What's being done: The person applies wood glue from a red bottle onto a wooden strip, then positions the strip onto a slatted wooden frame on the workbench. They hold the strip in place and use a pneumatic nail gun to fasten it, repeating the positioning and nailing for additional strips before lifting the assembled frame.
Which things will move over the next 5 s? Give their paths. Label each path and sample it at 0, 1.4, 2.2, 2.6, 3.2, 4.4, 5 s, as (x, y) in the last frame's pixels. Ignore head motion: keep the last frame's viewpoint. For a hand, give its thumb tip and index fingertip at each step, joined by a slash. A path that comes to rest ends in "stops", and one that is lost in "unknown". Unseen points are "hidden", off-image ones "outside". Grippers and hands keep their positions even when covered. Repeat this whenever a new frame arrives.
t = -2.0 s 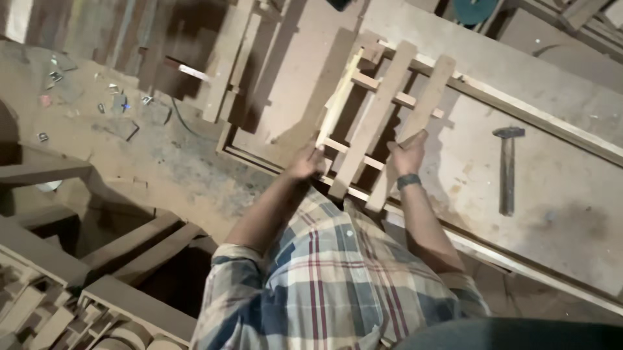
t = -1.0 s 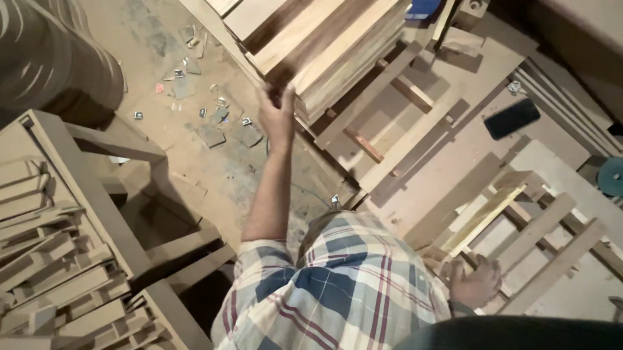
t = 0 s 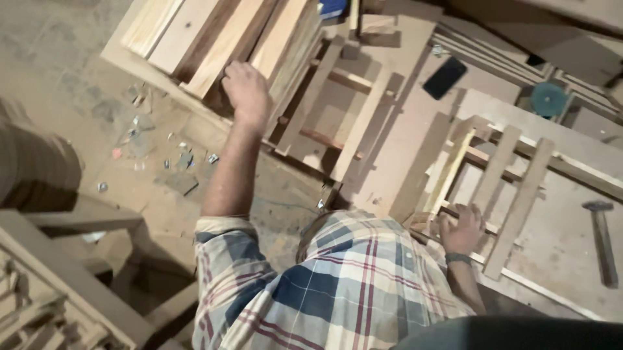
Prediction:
bundle of wooden strips: (277, 39) (615, 314) outside outside outside outside outside
left hand: (254, 80)/(243, 69) (536, 320)/(572, 284) outside outside outside outside outside
right hand: (442, 215)/(457, 204) (558, 304)/(570, 290) outside outside outside outside outside

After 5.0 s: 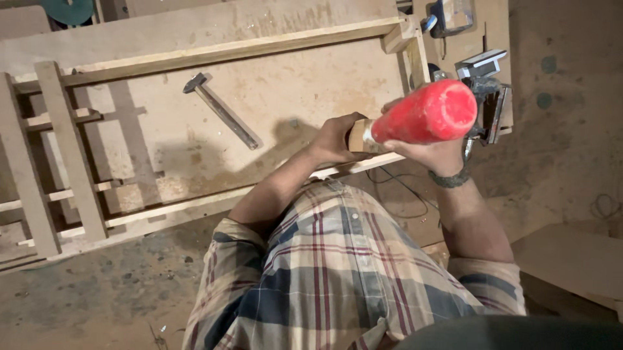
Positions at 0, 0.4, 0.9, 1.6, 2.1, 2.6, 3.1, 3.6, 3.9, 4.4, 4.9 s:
bundle of wooden strips: (362, 136) (364, 136) (369, 133) (366, 137) (349, 136) (322, 121) (297, 91) (291, 110) (296, 112) stops
red glue bottle: (423, 115) (425, 115) (461, 86) (463, 95) (451, 121) (469, 172) (496, 174) (485, 163) (493, 164) (489, 175) (479, 173)
left hand: (369, 157)/(368, 124) (370, 158)/(372, 124) (373, 151)/(375, 117) (371, 153)/(374, 121) (359, 160)/(361, 127) (333, 148)/(331, 130) (302, 90)/(311, 76) (284, 104)/(291, 86) (290, 103)/(298, 89) (288, 100)/(300, 90) (281, 104)/(296, 92)
right hand: (386, 145)/(414, 91) (389, 147)/(413, 91) (408, 121)/(435, 74) (411, 134)/(436, 88) (399, 156)/(424, 115) (468, 177)/(452, 157) (459, 179)/(482, 152) (432, 171)/(489, 144) (444, 170)/(487, 139) (433, 181)/(474, 148) (424, 183)/(464, 150)

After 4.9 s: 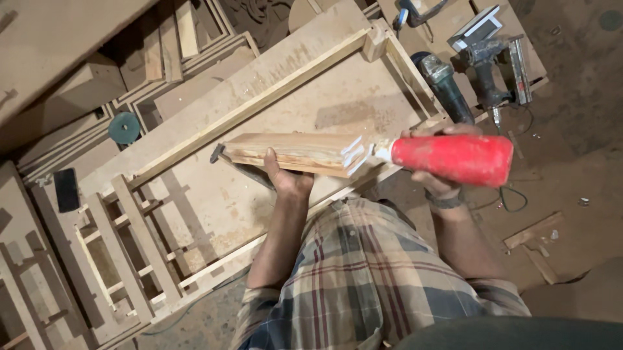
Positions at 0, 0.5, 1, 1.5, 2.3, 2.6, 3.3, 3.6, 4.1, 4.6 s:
bundle of wooden strips: (294, 154) (249, 162) (325, 146) (347, 123) (344, 142) stops
single wooden strip: hidden hidden hidden hidden (219, 190) (194, 201) (187, 209) (180, 213) (196, 227) (193, 226)
red glue bottle: (448, 157) (448, 96) (443, 26) (441, 22) hidden hidden hidden hidden hidden hidden
left hand: (269, 150)/(284, 133) (262, 152)/(257, 143) (324, 140)/(318, 136) (340, 136)/(324, 132) (225, 206)/(218, 195) (150, 240)/(108, 246) (146, 245)/(98, 254) (149, 246)/(101, 256) (200, 222)/(202, 215) (208, 231)/(196, 227)
right hand: (412, 182)/(446, 132) (468, 89)/(444, 92) (456, 10)/(442, 16) (403, 106)/(405, 109) (246, 219)/(235, 203) (220, 228)/(212, 205) (195, 227)/(193, 207) (184, 230)/(187, 213) (206, 246)/(211, 236) (213, 281)/(204, 246)

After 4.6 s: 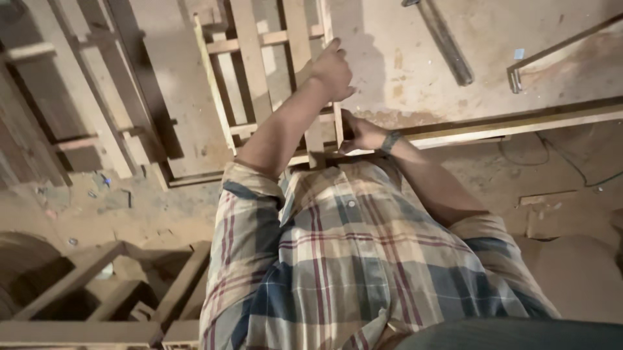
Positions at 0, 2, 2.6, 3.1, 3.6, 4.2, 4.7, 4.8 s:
single wooden strip: (332, 78) (303, 83) (334, 55) (340, 54) (334, 60) stops
blue pneumatic nail gun: hidden hidden (551, 206) (394, 204) (333, 193) (334, 193) (331, 191) (330, 190)
left hand: (354, 92)/(332, 80) (311, 150)/(314, 118) (344, 149)/(333, 110) (344, 151)/(341, 109) (329, 147)/(334, 104) stops

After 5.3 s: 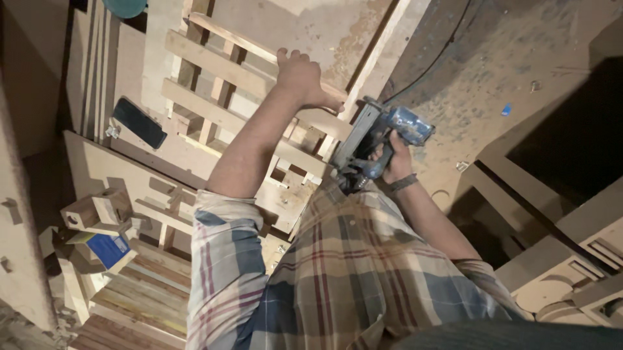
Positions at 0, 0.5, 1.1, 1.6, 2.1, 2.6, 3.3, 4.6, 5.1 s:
single wooden strip: (268, 55) (271, 47) (272, 49) (271, 44) (273, 29) (283, 27) (267, 30) (276, 38) (273, 42)
blue pneumatic nail gun: (385, 139) (607, 34) outside outside outside outside outside outside outside
left hand: (338, 111)/(310, 77) (356, 97)/(318, 48) (244, 22)/(199, 11) (253, 20)/(208, 12) (247, 22)/(230, 19) (255, 23)/(252, 27) (245, 16)/(212, 12) (253, 32)/(225, 48) (253, 21)/(223, 22)
right hand: (397, 130)/(384, 140) (586, 48)/(589, 36) outside outside outside outside outside outside outside

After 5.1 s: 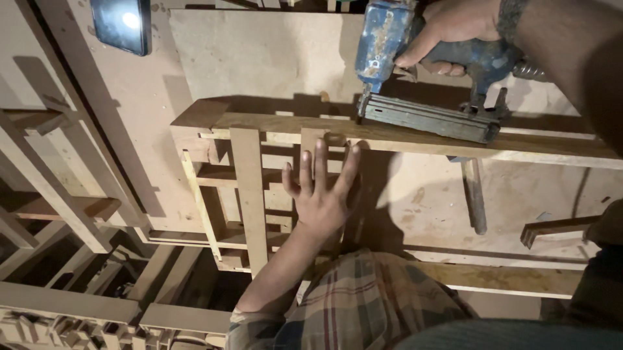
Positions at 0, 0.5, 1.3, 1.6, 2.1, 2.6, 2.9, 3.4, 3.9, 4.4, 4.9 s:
single wooden strip: (349, 194) (342, 207) (343, 198) (346, 195) (341, 229) (341, 229) (341, 229) (341, 229) (341, 229) (341, 229) hidden
blue pneumatic nail gun: (428, 70) (433, 61) (427, 70) (487, 177) (479, 275) (468, 283) (455, 276) (556, 299) (535, 314) (565, 321) outside
wide slatted wooden frame: (34, 170) (34, 170) (34, 170) (34, 170) (24, 154) (40, 152) (150, 186) (435, 226) (485, 185) (386, 165) (411, 146)
left hand: (362, 173)/(351, 145) (362, 169)/(320, 146) (363, 171)/(341, 139) (369, 151)/(365, 114) (131, 171)/(58, 181) (125, 203)/(116, 200) (210, 258)/(197, 260) (417, 288)/(406, 288) (473, 251)/(461, 226) (441, 217)/(414, 194) (449, 192)/(413, 175)
right hand: (405, 67)/(427, 71) (409, 61)/(421, 50) (412, 74)/(431, 69) (478, 202)/(499, 167) (453, 267)/(458, 263) (458, 279)/(460, 278) (441, 288)/(444, 280) (534, 305)/(534, 310) (525, 318)/(522, 309) (550, 327)/(554, 319) outside

